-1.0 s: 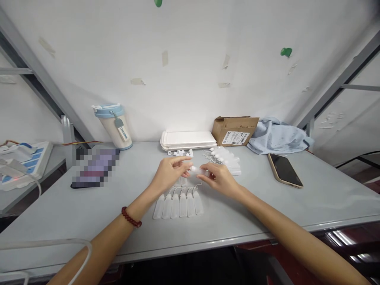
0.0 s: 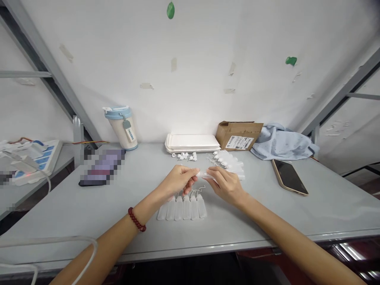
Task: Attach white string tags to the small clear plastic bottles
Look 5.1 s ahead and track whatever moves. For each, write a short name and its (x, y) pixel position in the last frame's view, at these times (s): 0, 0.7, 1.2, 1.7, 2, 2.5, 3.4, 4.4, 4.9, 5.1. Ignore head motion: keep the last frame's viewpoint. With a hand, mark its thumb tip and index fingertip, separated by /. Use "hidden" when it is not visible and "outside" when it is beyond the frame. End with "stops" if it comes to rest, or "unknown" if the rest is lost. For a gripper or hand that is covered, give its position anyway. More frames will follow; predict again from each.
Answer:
left hand: (201, 169)/(195, 182) (200, 167)/(198, 173) (202, 173)/(200, 175) (201, 171)/(197, 180) (201, 172)/(201, 176) (200, 169)/(193, 181) (201, 169)/(200, 180) (204, 177)/(197, 189) (204, 171)/(202, 183) (205, 173)/(201, 188)

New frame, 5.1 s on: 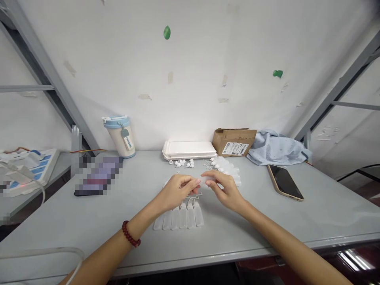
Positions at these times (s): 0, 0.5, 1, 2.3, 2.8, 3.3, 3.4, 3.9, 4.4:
small clear plastic bottle: (205, 180) (204, 182) (219, 163) (222, 152) (222, 156) stops
small white cap: (199, 181) (198, 183) (212, 161) (217, 152) (215, 156) stops
left hand: (201, 180)/(198, 196) (200, 183)/(193, 197) (172, 166)/(177, 165) (171, 171)/(182, 168) (171, 172)/(183, 166) (183, 167)/(184, 164) (184, 167)/(185, 166) (183, 168)/(183, 170) (177, 163)/(176, 167)
right hand: (207, 180)/(201, 178) (206, 175)/(206, 187) (217, 164)/(214, 161) (222, 152)/(218, 151) (223, 153)/(220, 153) (202, 188)/(204, 195) (201, 214)/(199, 219) (201, 227)/(200, 232) (202, 218)/(201, 223)

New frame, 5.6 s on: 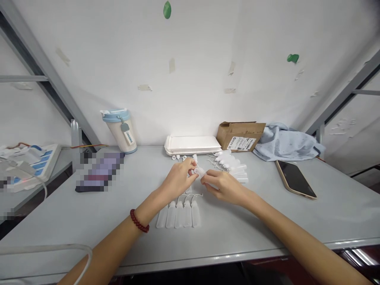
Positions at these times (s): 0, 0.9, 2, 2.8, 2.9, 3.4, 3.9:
small clear plastic bottle: (202, 174) (204, 175) (207, 171) (209, 172) stops
small white cap: (195, 170) (198, 170) (199, 169) (203, 169) (203, 170) (203, 169) (203, 172)
left hand: (197, 174)/(197, 169) (200, 170)/(201, 173) (200, 171)/(202, 171) (205, 168)/(203, 176) (206, 170)/(204, 177) (205, 169)/(206, 177) (205, 174)/(208, 176)
right hand: (210, 184)/(203, 186) (212, 181)/(207, 187) (210, 171)/(210, 168) (210, 169)/(204, 171) (210, 169)/(205, 172) (210, 167)/(207, 172) (210, 166)/(211, 171)

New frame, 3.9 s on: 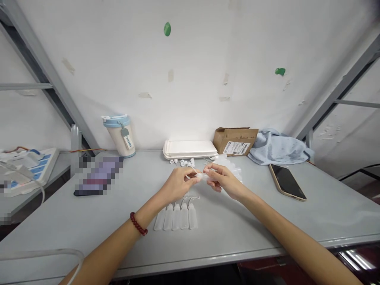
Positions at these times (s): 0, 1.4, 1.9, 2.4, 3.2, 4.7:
small clear plastic bottle: (206, 177) (201, 174) (201, 169) (201, 171) (200, 176) (200, 179)
small white cap: (199, 176) (195, 172) (196, 168) (195, 171) (193, 176) (194, 180)

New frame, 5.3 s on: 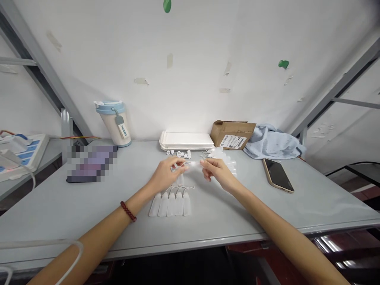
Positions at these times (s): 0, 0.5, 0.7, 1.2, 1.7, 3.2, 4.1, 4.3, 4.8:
small clear plastic bottle: (198, 165) (218, 150) (221, 150) (222, 149) (220, 150) stops
small clear plastic bottle: (186, 205) (186, 205) (186, 205) (186, 205) (186, 205) (186, 205) (195, 202) (197, 197) (201, 176)
small white cap: (192, 165) (212, 149) stops
small white cap: hidden hidden hidden hidden hidden (174, 158) (177, 161) (177, 161) (184, 167)
left hand: (186, 166)/(187, 165) (162, 157)/(172, 153) (162, 158)/(172, 154) (163, 158)/(172, 155) (162, 158)/(172, 156) (175, 159)/(174, 155) (181, 163)/(179, 158) (181, 163)/(180, 160) (187, 167)/(184, 167)
right hand: (201, 161)/(207, 172) (220, 149)/(215, 149) (224, 150)/(220, 149) (227, 149)/(224, 149) (222, 150)/(220, 149) (209, 160)/(206, 160) (195, 203)/(189, 206) (197, 197)/(192, 201) (197, 179)/(198, 181)

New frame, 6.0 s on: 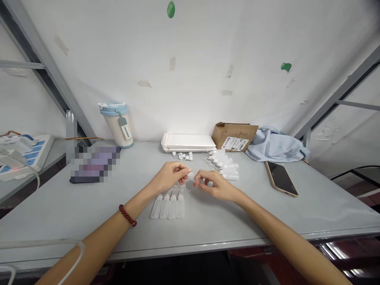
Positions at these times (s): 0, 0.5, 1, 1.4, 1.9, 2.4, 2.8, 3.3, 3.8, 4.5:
small clear plastic bottle: (199, 181) (199, 181) (200, 179) (200, 176) (201, 177) (202, 176) (198, 169) stops
left hand: (192, 170)/(189, 175) (192, 173)/(191, 173) (193, 176)/(192, 172) (192, 167)/(189, 179) (194, 174)/(193, 179) (195, 175)/(196, 174) (193, 168)/(193, 170) (192, 166)/(193, 177) (193, 172)/(194, 176) (194, 170)/(195, 181)
right hand: (201, 185)/(198, 188) (197, 180)/(200, 181) (199, 176)/(202, 176) (200, 175)/(203, 174) (201, 175)/(203, 174) (202, 168)/(203, 172) (202, 169)/(201, 167) (202, 167)/(200, 166) stops

